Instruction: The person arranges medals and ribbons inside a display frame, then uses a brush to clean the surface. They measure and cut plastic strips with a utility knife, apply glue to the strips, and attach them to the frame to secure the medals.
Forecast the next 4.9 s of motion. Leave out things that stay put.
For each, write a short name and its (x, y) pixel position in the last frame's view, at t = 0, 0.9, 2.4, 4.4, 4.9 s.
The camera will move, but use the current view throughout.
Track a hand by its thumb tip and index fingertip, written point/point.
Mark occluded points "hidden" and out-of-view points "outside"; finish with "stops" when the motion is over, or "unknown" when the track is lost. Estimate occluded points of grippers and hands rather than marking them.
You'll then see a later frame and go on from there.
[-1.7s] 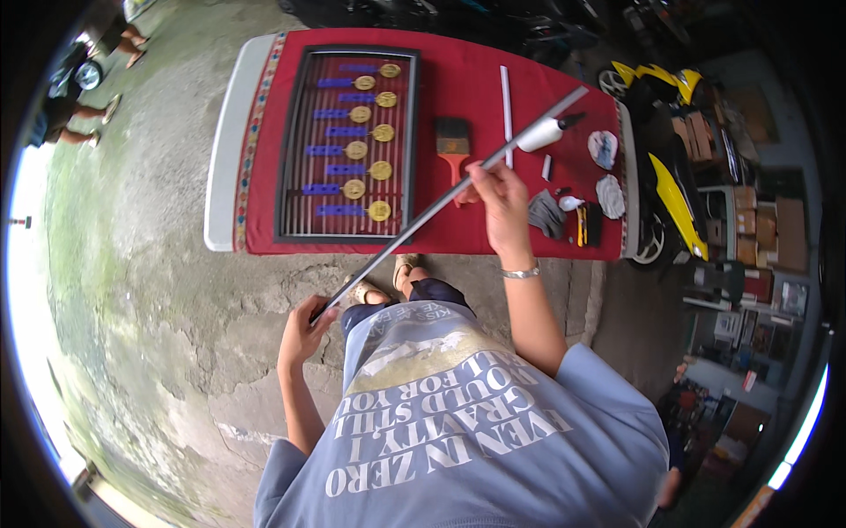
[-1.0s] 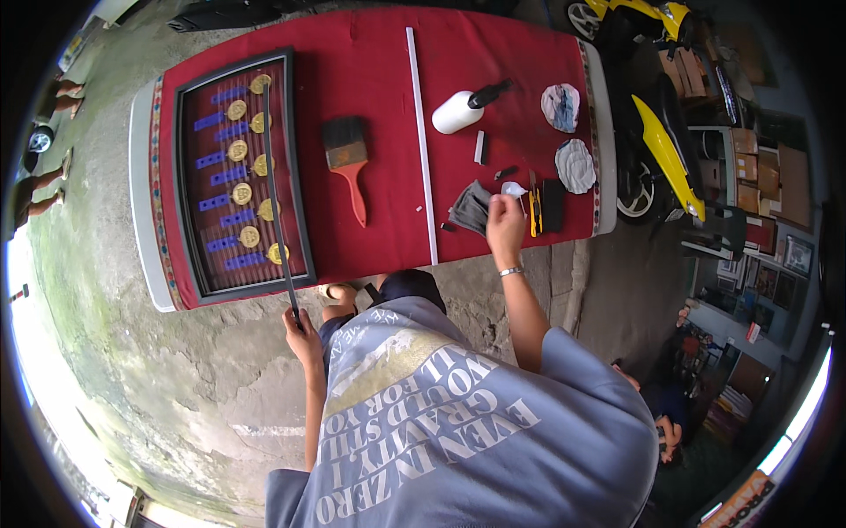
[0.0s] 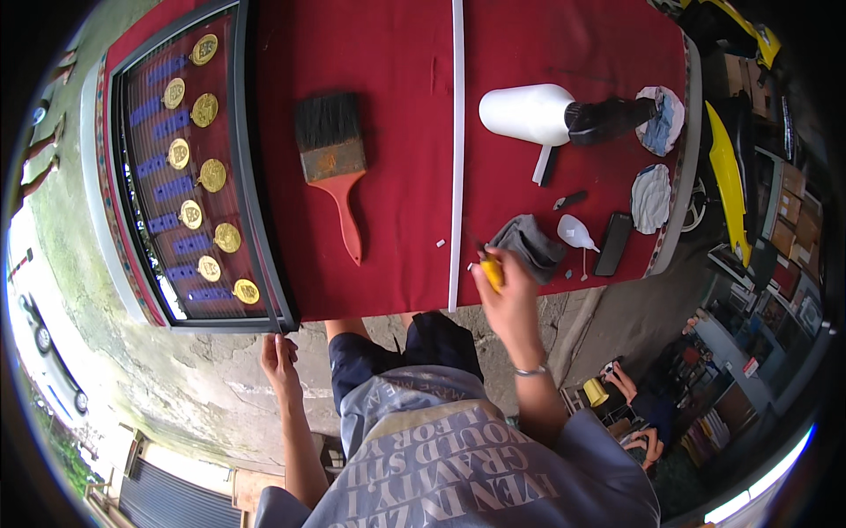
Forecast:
long black and white plastic strip: (245, 178) (258, 195) (283, 199) (241, 274) (241, 274)
yellow utility knife: (490, 269) (478, 222) (368, 240) hidden outside
left hand: (278, 334)/(289, 340) (270, 352)/(268, 343) (308, 327)/(312, 327) unknown
right hand: (480, 266)/(490, 254) (457, 214)/(469, 220) (350, 251)/(350, 228) unknown

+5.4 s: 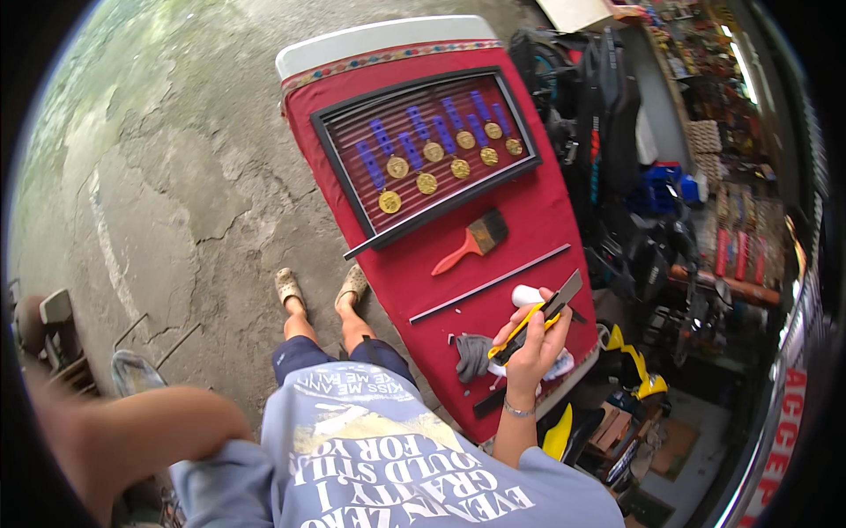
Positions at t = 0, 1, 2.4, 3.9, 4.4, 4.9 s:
long black and white plastic strip: (447, 201) (440, 199) (436, 205) stops
yellow utility knife: (531, 325) (410, 261) (399, 268) (398, 266) (402, 274) (395, 266)
left hand: (74, 317)/(89, 268) (376, 256)/(375, 242) stops
right hand: (540, 309)/(538, 290) (407, 265)/(407, 248) (398, 272)/(397, 256) (396, 270)/(396, 252) (401, 278)/(400, 260) (392, 267)/(392, 252)

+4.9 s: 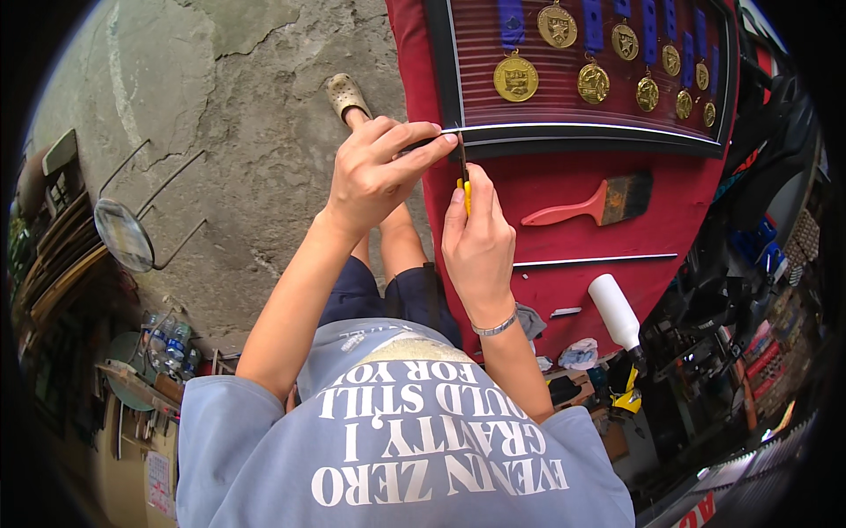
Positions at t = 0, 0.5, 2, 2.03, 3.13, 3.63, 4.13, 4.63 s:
long black and white plastic strip: (582, 125) (580, 125) (585, 125) (586, 125) (645, 131) (637, 132) (626, 134) (714, 119)
long black and white plastic strip: (582, 260) (582, 260) (582, 260) (582, 260) (582, 260) (582, 260) (577, 253) (687, 232)
yellow utility knife: (465, 191) (466, 193) (461, 201) (461, 202) (535, 243) (560, 263) (595, 236) (595, 236)
left hand: (429, 155)/(455, 136) (428, 157)/(456, 138) (437, 152)/(454, 135) (437, 152)/(454, 135) (524, 131)/(535, 115) (519, 126)/(528, 107) (510, 156)/(511, 142) (525, 261)/(539, 241)
right hand: (460, 192)/(470, 164) (460, 196)/(473, 165) (456, 206)/(468, 182) (457, 208)/(467, 185) (512, 246)/(542, 224) (553, 252)/(569, 241) (558, 248)/(567, 259) (589, 290)/(584, 287)

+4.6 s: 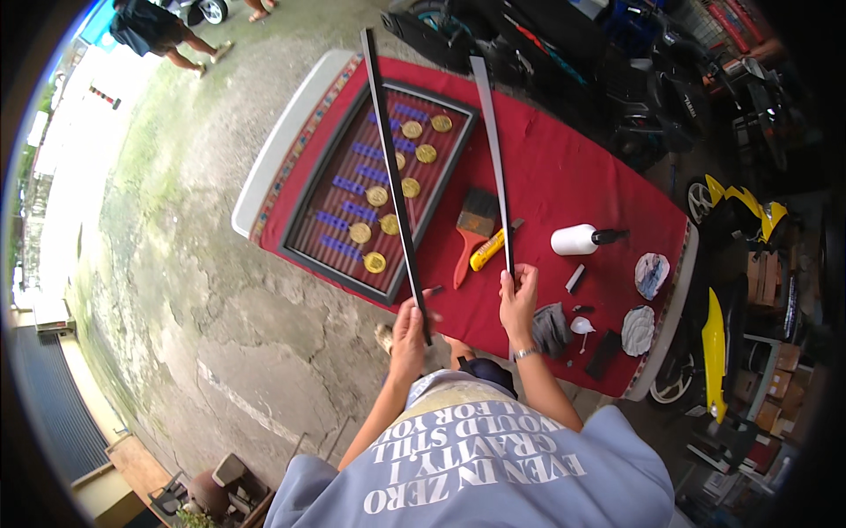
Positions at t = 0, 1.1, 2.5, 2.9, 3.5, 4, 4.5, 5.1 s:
long black and white plastic strip: (394, 182) (277, 322) (275, 265) (241, 244) (279, 258) (328, 270) (332, 273) (318, 265)
long black and white plastic strip: (500, 178) (282, 294) (277, 262) (244, 243) (279, 259) (327, 272) (331, 275) (318, 266)
left hand: (416, 308)/(427, 295) (258, 368)/(261, 313) (183, 222)/(176, 189) (174, 195)/(174, 180) (214, 200)/(213, 194) (237, 218)/(234, 215) (224, 212)/(223, 207) (231, 216)/(228, 210)
right hand: (505, 271)/(513, 270) (396, 372)/(400, 360) (411, 332)/(411, 320) (347, 326)/(349, 318) (365, 333)/(370, 319) (399, 312)/(406, 297) stops

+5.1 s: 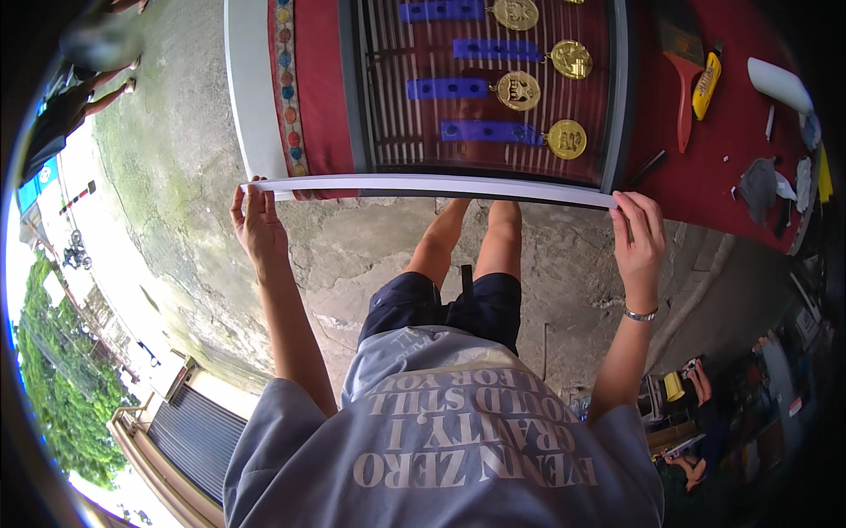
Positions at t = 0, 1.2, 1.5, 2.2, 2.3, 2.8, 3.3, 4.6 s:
long black and white plastic strip: (443, 183) (429, 185) (427, 184) (471, 187) (472, 186) (475, 185) (488, 184) (509, 183)
long black and white plastic strip: (446, 187) (432, 188) (430, 188) (473, 190) (474, 189) (477, 189) (489, 187) (508, 186)
left hand: (248, 193)/(240, 188) (253, 191)/(246, 187) (252, 191)/(246, 187) (240, 197)/(236, 192) (241, 196)/(237, 191) (240, 197)/(236, 192) (261, 192)/(229, 195) (581, 208)/(599, 200)
right hand: (616, 208)/(620, 192) (617, 210)/(620, 192) (618, 210)/(620, 195) (608, 210)/(614, 193) (610, 208)/(617, 192) (612, 204)/(616, 189) (614, 207)/(615, 191) (697, 79)/(728, 77)

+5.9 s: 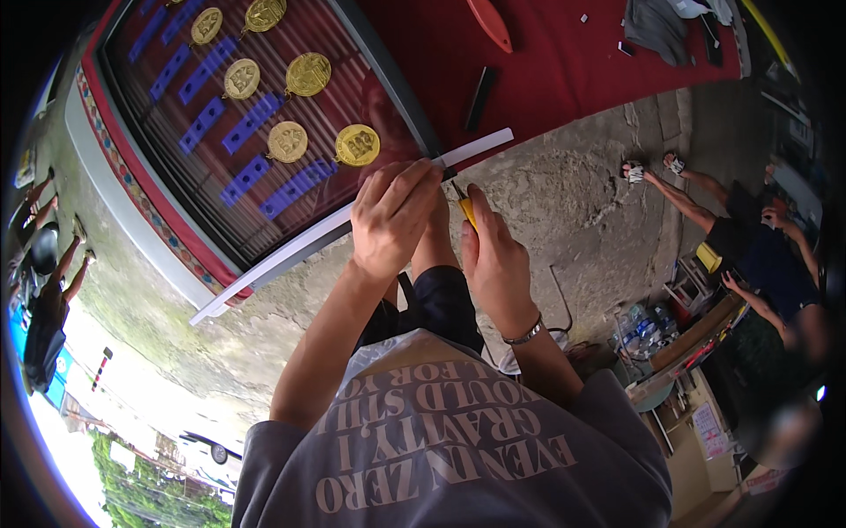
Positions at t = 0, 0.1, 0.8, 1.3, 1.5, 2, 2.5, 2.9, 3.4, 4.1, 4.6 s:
long black and white plastic strip: (344, 218) (341, 219) (339, 218) (338, 219) (336, 220) (333, 220) (333, 221) (332, 221) (325, 226) (283, 387) outside
long black and white plastic strip: (344, 220) (341, 221) (339, 220) (338, 221) (337, 223) (334, 223) (333, 223) (332, 224) (325, 229) (285, 394) outside
yellow utility knife: (467, 209) (466, 207) (464, 204) (467, 211) (468, 213) (469, 214) (469, 215) (469, 216) (475, 221) (555, 62) (555, 62)
short white plastic strip offcut: hidden hidden hidden hidden hidden hidden hidden hidden (479, 143) (472, 150) (440, 191)
left hand: (427, 192)/(435, 171) (427, 194)/(435, 170) (435, 187)/(437, 169) (435, 186)/(438, 167) (435, 186)/(437, 170) (435, 184)/(435, 172) (436, 184)/(436, 172) (437, 184)/(435, 173) (435, 185)/(438, 172) (371, 332)/(344, 289) unknown
right hand: (467, 228)/(475, 188) (469, 226)/(475, 187) (463, 219)/(476, 182) (470, 229)/(477, 193) (470, 231)/(477, 195) (471, 230)/(478, 195) (472, 233)/(478, 197) (471, 232)/(478, 198) (470, 233)/(486, 198) (489, 157)/(485, 136) (414, 226)/(400, 113)

